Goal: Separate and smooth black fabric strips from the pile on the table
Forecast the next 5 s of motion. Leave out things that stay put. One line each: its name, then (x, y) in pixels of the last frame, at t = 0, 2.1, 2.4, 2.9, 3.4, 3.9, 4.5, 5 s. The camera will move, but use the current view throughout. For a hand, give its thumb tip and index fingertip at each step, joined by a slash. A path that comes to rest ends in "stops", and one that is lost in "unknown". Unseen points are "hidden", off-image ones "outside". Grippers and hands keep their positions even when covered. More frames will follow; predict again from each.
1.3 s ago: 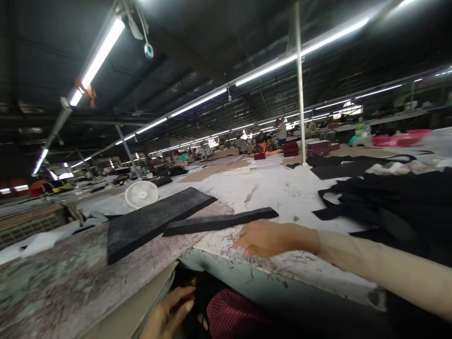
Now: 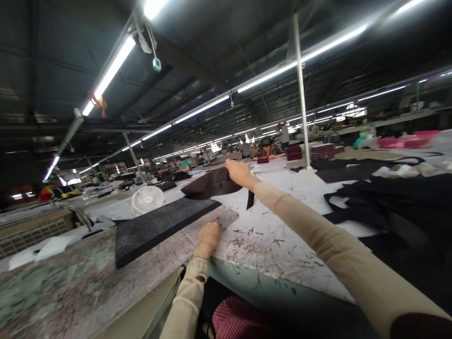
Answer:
black fabric strip: (215, 184) (241, 225) (240, 224) (239, 224) (249, 218) (263, 209) (210, 231) (245, 258)
black fabric strip: (210, 187) (185, 225) (180, 233) (174, 242) (202, 230) (198, 234) stops
left hand: (220, 225)/(221, 223) (150, 221)/(144, 228) (137, 231)/(135, 232) (203, 230)/(203, 231) (204, 225)/(205, 228) (243, 221)/(238, 208) (207, 209)/(204, 206) (238, 248)/(244, 248)
right hand: (230, 170)/(226, 169) (292, 188)/(291, 187) (275, 220)/(268, 214) (252, 223)/(251, 220) unknown

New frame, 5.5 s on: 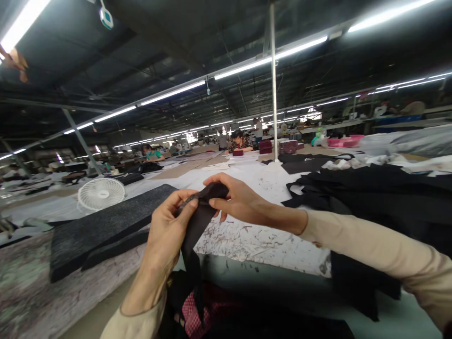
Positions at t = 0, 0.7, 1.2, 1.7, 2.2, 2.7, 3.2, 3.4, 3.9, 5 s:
black fabric strip: (198, 222) (224, 248) (222, 249) (222, 248) (221, 249) (223, 247) (242, 244) (242, 244) (238, 248) (254, 241)
left hand: (207, 201)/(199, 197) (252, 225)/(257, 222) (251, 225)/(257, 221) (251, 221)/(257, 222) (252, 222)/(259, 222) (257, 217)/(262, 218) (240, 230)/(247, 233) (237, 233)/(246, 235) (232, 238)/(240, 239) (248, 233)/(251, 236)
right hand: (212, 203)/(206, 187) (268, 211)/(260, 211) (269, 211)/(263, 216) (265, 213)/(265, 215) (266, 212)/(266, 213) (273, 206)/(258, 207) (278, 215)/(262, 216) (277, 216)/(259, 218) (259, 221)/(260, 226) (275, 213)/(257, 215)

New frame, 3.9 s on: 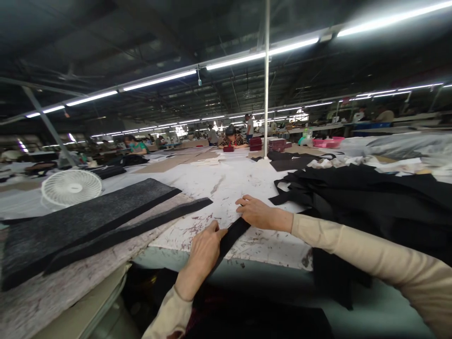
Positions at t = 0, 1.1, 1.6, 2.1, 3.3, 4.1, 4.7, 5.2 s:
black fabric strip: (225, 245) (241, 237) (244, 238) (241, 238) (247, 232) (252, 219) (253, 213) (253, 212)
left hand: (219, 234)/(228, 236) (236, 229)/(238, 232) (234, 230)/(239, 232) (241, 218)/(242, 219) (232, 239)/(232, 233) (238, 229)/(242, 231) (237, 230)/(240, 233) (234, 235)/(236, 229)
right hand: (247, 217)/(248, 222) (263, 209)/(245, 211) (263, 216)/(243, 219) (257, 211)/(243, 213) (264, 216)/(241, 220) (267, 212)/(246, 215) (262, 220)/(238, 225) (255, 224)/(238, 229)

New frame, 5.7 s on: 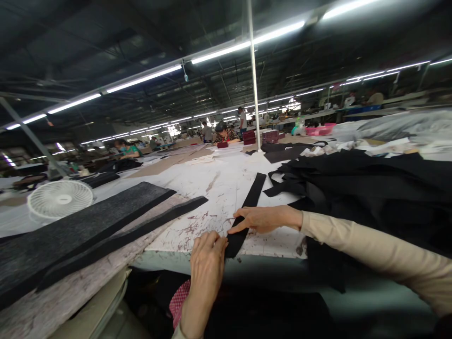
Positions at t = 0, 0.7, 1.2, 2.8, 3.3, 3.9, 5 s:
black fabric strip: (247, 208) (248, 209) (248, 211) (283, 297) hidden hidden hidden
black fabric strip: (129, 236) (129, 236) (129, 236) (129, 236) (129, 236) (134, 233) (188, 253)
left hand: (224, 241)/(227, 244) (218, 244)/(218, 247) (211, 254)/(216, 256) unknown
right hand: (254, 222)/(231, 233) (249, 232)/(223, 238) (249, 236)/(221, 245) (267, 286)/(249, 305) unknown

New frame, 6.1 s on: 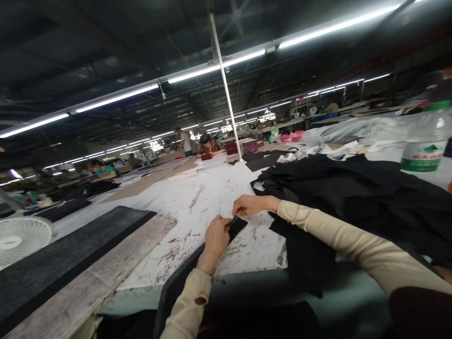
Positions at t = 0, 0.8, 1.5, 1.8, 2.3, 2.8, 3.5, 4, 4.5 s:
black fabric strip: (182, 270) (181, 273) (214, 253) (212, 256) (201, 266) (227, 245) (223, 258) (224, 259) (224, 250)
left hand: (227, 228)/(233, 222) (226, 227)/(235, 227) (213, 238)/(221, 236) (206, 245)/(217, 244) (225, 225)/(232, 225) (221, 235)/(227, 239) (219, 244)/(223, 245) (217, 253)/(221, 256) (221, 228)/(224, 232)
right hand: (243, 213)/(235, 217) (245, 206)/(236, 210) (248, 213)/(232, 218) (247, 216)/(228, 223) (245, 198)/(231, 200) (251, 208)/(235, 214) (251, 217)/(227, 226) (249, 221)/(225, 231) unknown

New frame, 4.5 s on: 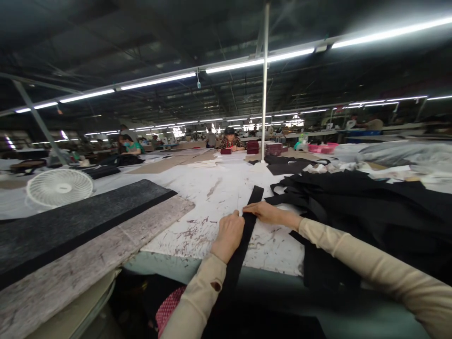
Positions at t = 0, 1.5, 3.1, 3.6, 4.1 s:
black fabric strip: (242, 243) (250, 221) (251, 214) stops
left hand: (240, 222)/(241, 226) (239, 228)/(241, 229) (222, 248)/(227, 251) (217, 249)/(222, 252) (215, 254)/(224, 259)

